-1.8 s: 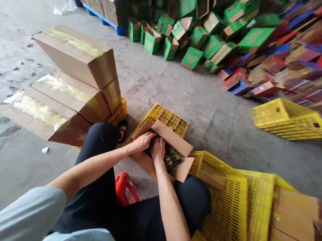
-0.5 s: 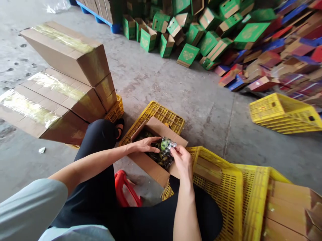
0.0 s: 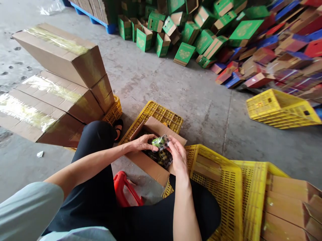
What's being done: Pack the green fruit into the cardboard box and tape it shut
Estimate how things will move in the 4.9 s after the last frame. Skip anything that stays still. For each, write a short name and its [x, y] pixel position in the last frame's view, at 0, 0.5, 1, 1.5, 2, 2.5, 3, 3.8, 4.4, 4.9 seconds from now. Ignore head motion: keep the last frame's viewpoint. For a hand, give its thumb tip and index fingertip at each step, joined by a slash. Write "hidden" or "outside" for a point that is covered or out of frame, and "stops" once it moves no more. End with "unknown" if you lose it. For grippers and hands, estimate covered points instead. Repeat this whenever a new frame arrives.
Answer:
left hand: [159, 150]/[160, 142] [157, 141]/[159, 136] [156, 137]/[154, 137] [155, 134]/[156, 135] [155, 143]/[158, 131] [156, 137]/[156, 134] [156, 138]/[153, 137] [156, 139]/[159, 136] [156, 142]/[159, 134] [156, 141]/[157, 138]
right hand: [169, 142]/[169, 136] [169, 140]/[170, 140] [166, 141]/[168, 140] [164, 144]/[164, 143] [164, 140]/[165, 137] [164, 140]/[166, 136] [171, 142]/[168, 141] [167, 141]/[167, 139] stops

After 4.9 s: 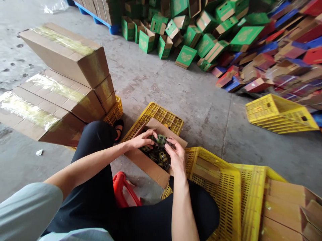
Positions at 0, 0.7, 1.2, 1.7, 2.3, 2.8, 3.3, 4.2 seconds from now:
green fruit in patterned plastic wrap: [160, 141] [158, 140] [160, 140] [160, 140] [158, 145] [150, 132] [149, 141] hidden
left hand: [157, 143]/[158, 139] [158, 146]/[159, 135] [158, 141]/[158, 137] [158, 143]/[159, 135] [156, 134]/[157, 131] [153, 136]/[155, 128] [148, 150]/[149, 148] [159, 143]/[161, 142]
right hand: [166, 143]/[166, 139] [167, 141]/[165, 140] [169, 141]/[167, 141] [168, 142]/[166, 140] [166, 142]/[165, 150] [169, 141]/[167, 139] [163, 157]/[164, 147] [166, 142]/[165, 138]

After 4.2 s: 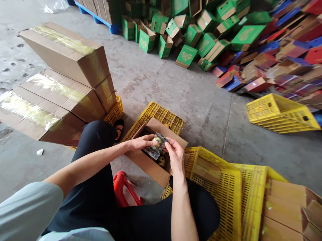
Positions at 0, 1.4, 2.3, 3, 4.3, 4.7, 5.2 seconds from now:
yellow-green fruit in patterned plastic wrap: [157, 142] [160, 140] [161, 142] [160, 143] [152, 134] hidden hidden
left hand: [159, 143]/[161, 142] [155, 134]/[153, 131] [157, 139]/[159, 136] [158, 139]/[160, 132] [151, 138]/[159, 136] [157, 147]/[161, 136] [158, 148]/[160, 140]
right hand: [166, 141]/[165, 138] [169, 144]/[170, 141] [171, 146]/[171, 146] [170, 141]/[170, 139] [159, 158]/[152, 152] [168, 146]/[167, 144] [167, 144]/[166, 141]

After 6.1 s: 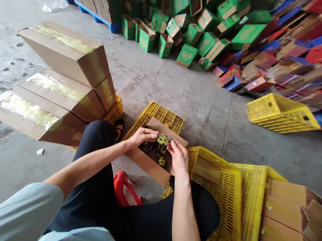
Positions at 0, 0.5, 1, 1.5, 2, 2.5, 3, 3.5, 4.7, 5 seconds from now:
yellow-green fruit in patterned plastic wrap: [163, 139] [160, 140] [160, 142] [160, 140] [157, 142] [151, 136] [152, 139] hidden hidden hidden
yellow-green fruit in patterned plastic wrap: hidden hidden hidden hidden hidden hidden [161, 151] [160, 150] [162, 143] [163, 143]
left hand: [158, 136]/[159, 134] [157, 138]/[160, 135] [158, 147]/[160, 137] [156, 132]/[153, 135] [159, 145]/[160, 137] [154, 141]/[158, 130] [155, 145]/[154, 138] [157, 145]/[153, 142] [160, 139]/[161, 135] [160, 139]/[161, 137]
right hand: [172, 140]/[170, 140] [170, 144]/[169, 138] [169, 141]/[168, 140] [171, 141]/[171, 140] [170, 139]/[167, 140] [162, 152]/[163, 146] [168, 153]/[165, 147] [167, 150]/[164, 149] [172, 142]/[170, 141] [173, 141]/[172, 141]

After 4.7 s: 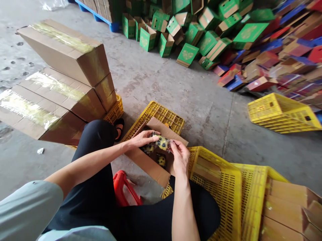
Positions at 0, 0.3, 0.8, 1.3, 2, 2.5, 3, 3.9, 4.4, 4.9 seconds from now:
left hand: [160, 139]/[161, 135] [160, 139]/[161, 137] [159, 140]/[159, 135] [161, 145]/[161, 139] [161, 149]/[162, 138] [160, 143]/[162, 142] [160, 141]/[161, 143] [159, 137]/[160, 134] [158, 136]/[160, 134] [159, 144]/[161, 139]
right hand: [172, 141]/[170, 141] [173, 141]/[172, 141] [170, 141]/[169, 139] [169, 142]/[168, 142] [168, 142]/[167, 138] [168, 143]/[165, 139] [168, 141]/[164, 137] [168, 142]/[168, 142] [173, 141]/[169, 140] unknown

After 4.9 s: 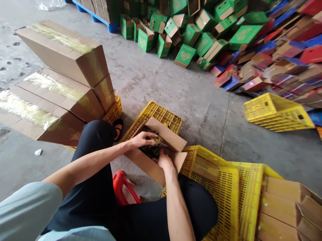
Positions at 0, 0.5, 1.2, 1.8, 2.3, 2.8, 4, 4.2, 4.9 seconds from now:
yellow-green fruit in patterned plastic wrap: hidden hidden [163, 144] [159, 142] [160, 143] [162, 140] [164, 148] [160, 154] hidden
left hand: [158, 143]/[160, 138] [157, 145]/[160, 139] [159, 143]/[162, 137] [159, 149]/[160, 138] [158, 139]/[156, 137] [157, 134]/[156, 132] [157, 137]/[159, 129] [157, 137]/[159, 129] [155, 130]/[155, 125]

